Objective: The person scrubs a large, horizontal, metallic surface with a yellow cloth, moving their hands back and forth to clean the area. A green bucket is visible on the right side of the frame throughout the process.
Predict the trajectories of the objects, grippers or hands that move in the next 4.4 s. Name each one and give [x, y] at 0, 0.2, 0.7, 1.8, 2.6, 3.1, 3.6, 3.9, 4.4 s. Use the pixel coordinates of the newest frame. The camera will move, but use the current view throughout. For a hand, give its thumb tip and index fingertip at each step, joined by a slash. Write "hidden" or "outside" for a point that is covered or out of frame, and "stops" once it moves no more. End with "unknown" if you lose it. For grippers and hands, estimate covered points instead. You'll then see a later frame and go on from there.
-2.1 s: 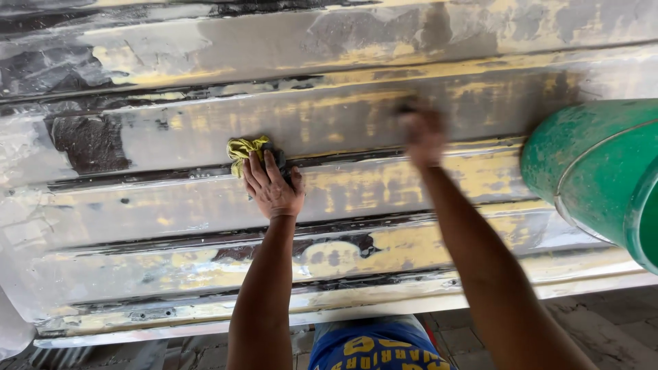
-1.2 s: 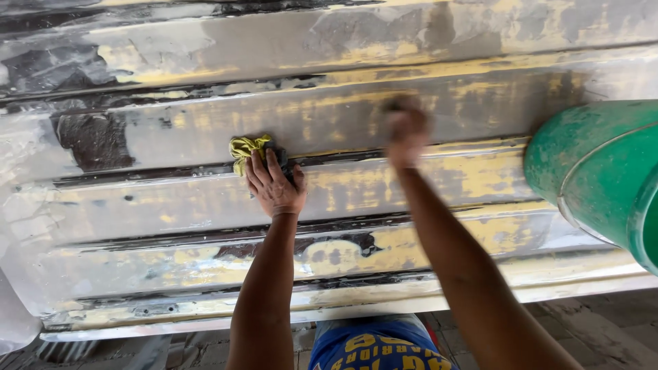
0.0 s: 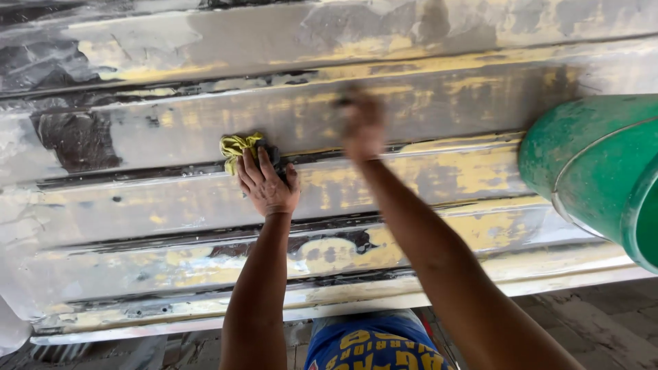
small dark sanding block: [345, 100] [313, 120] [303, 138] [356, 135] [287, 148] [345, 137] [408, 119] [320, 134] [293, 114]
right hand: [354, 110]/[340, 105] [328, 127]/[314, 126] [320, 149]/[307, 147] [370, 141]/[356, 145] [311, 146]/[297, 151] [350, 147]/[344, 148] [414, 130]/[409, 129] [338, 137]/[326, 140] [311, 124]/[300, 123]

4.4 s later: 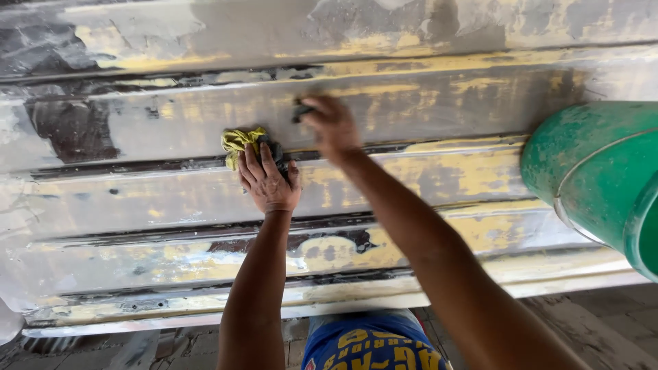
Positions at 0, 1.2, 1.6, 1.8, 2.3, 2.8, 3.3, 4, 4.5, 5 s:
small dark sanding block: [301, 109] [420, 106] [411, 108] [459, 101] [474, 102] [361, 108] [292, 96] [336, 140] [352, 138] [478, 124]
right hand: [319, 119]/[307, 118] [426, 114]/[414, 108] [416, 120]/[408, 116] [460, 115]/[457, 106] [474, 113]/[472, 107] [367, 117]/[355, 114] [312, 104]/[304, 102] [352, 150]/[340, 147] [358, 145]/[353, 147] [480, 135]/[479, 132]

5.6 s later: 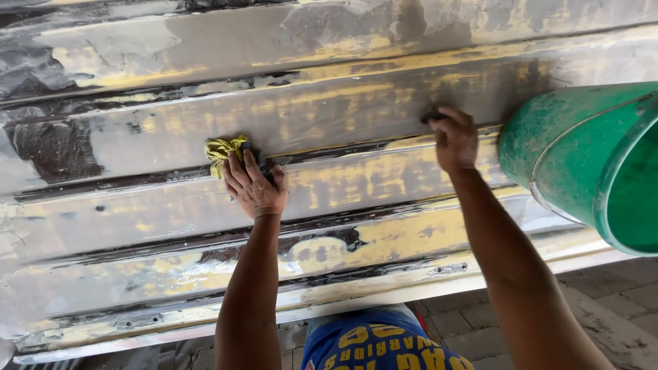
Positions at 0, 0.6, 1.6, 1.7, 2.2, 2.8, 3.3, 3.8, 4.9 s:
yellow and gray cloth: [230, 153] [231, 153] [428, 106] [472, 99] [359, 113] [467, 70] [237, 85] [227, 158] [216, 104]
small dark sanding block: [432, 115] [394, 165] [411, 172] [419, 173] [411, 168] [426, 174] [406, 174] [401, 175] [281, 140]
left hand: [276, 165]/[244, 150] [274, 165]/[245, 151] [429, 142]/[442, 119] [472, 140]/[488, 118] [363, 150]/[370, 124] [480, 121]/[484, 83] [276, 115]/[248, 83] [270, 167]/[243, 151] [253, 134]/[230, 104]
right hand: [426, 127]/[419, 123] [400, 177]/[398, 169] [410, 183]/[416, 170] [409, 186]/[414, 170] [412, 185]/[414, 173] [415, 187]/[417, 169] [406, 187]/[410, 177] [401, 187]/[403, 178] [285, 155]/[282, 143]

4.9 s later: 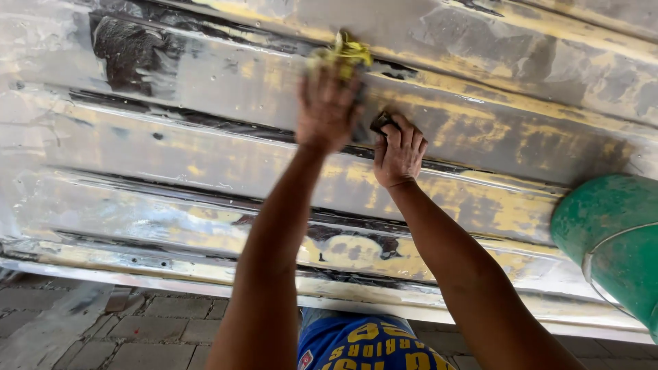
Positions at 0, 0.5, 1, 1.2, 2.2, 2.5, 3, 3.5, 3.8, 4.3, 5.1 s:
yellow and gray cloth: [342, 60] [274, 74] [173, 110] [169, 131] [332, 187] [315, 173] [357, 170] [185, 187] [206, 212] stops
small dark sanding block: [382, 122] [383, 122] [382, 126] [380, 127] [441, 213] [440, 210] [445, 212] [405, 216] [261, 194] [339, 214] [279, 207]
left hand: [363, 105]/[355, 65] [318, 110]/[292, 79] [212, 125]/[174, 113] [228, 134]/[189, 124] [375, 217]/[353, 195] [340, 201]/[321, 169] [386, 208]/[379, 178] [229, 196]/[201, 185] [248, 219]/[218, 215] [252, 221]/[222, 214] [255, 222]/[225, 215]
right hand: [378, 138]/[384, 126] [380, 136]/[385, 124] [379, 140]/[382, 129] [377, 141]/[380, 130] [439, 222]/[441, 216] [438, 222]/[441, 216] [443, 223]/[445, 217] [407, 226]/[405, 222] [266, 204]/[260, 204] [349, 224]/[336, 221] [282, 214]/[273, 215]

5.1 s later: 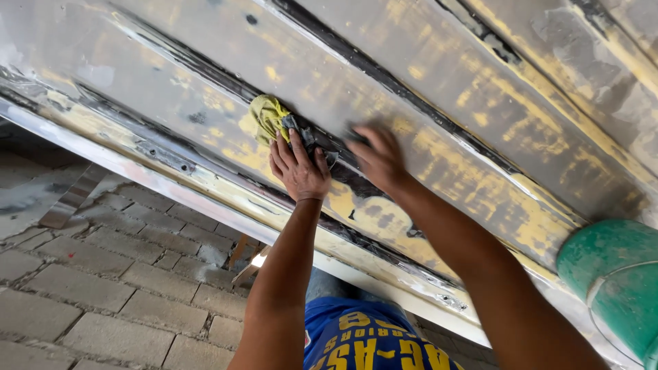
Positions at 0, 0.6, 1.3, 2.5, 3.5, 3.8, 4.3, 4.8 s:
yellow and gray cloth: [275, 119] [278, 124] [284, 127] stops
small dark sanding block: [356, 138] [404, 168] [411, 175] [351, 140] [339, 131] [296, 101] [288, 96] [389, 164]
right hand: [353, 148]/[349, 143] [404, 181]/[399, 175] [407, 186]/[404, 179] [350, 152]/[345, 145] [339, 144]/[334, 137] [303, 117]/[294, 111] [293, 110]/[286, 104] [390, 176]/[386, 169]

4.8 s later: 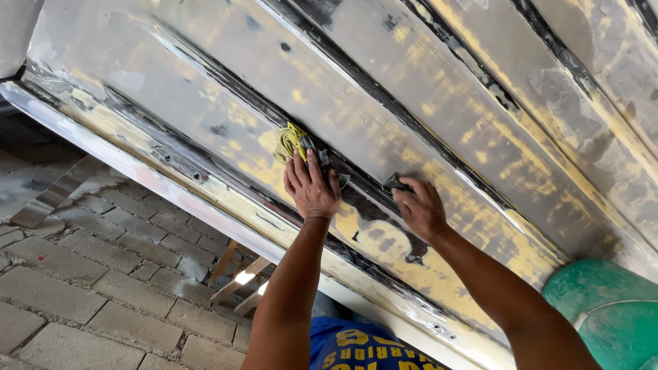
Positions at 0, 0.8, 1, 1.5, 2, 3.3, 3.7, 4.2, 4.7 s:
yellow and gray cloth: [296, 144] [294, 144] [295, 145] [293, 141] [357, 85] [389, 24] [402, 115] [396, 120] [392, 122]
small dark sanding block: [395, 184] [400, 189] [337, 137] [437, 180] [449, 153] [446, 158] [447, 168] [482, 202] [508, 227]
left hand: [331, 171]/[308, 150] [331, 172]/[308, 152] [330, 170]/[307, 150] [328, 168]/[303, 147] [390, 119]/[376, 88] [405, 69]/[391, 36] [407, 163]/[404, 130] [403, 168]/[396, 133] [402, 169]/[394, 135]
right hand: [394, 195]/[392, 188] [403, 205]/[400, 198] [337, 147]/[332, 141] [435, 193]/[435, 190] [424, 176]/[447, 159] [422, 181]/[446, 165] [439, 184]/[449, 173] [476, 204]/[485, 197] [500, 235]/[508, 230]

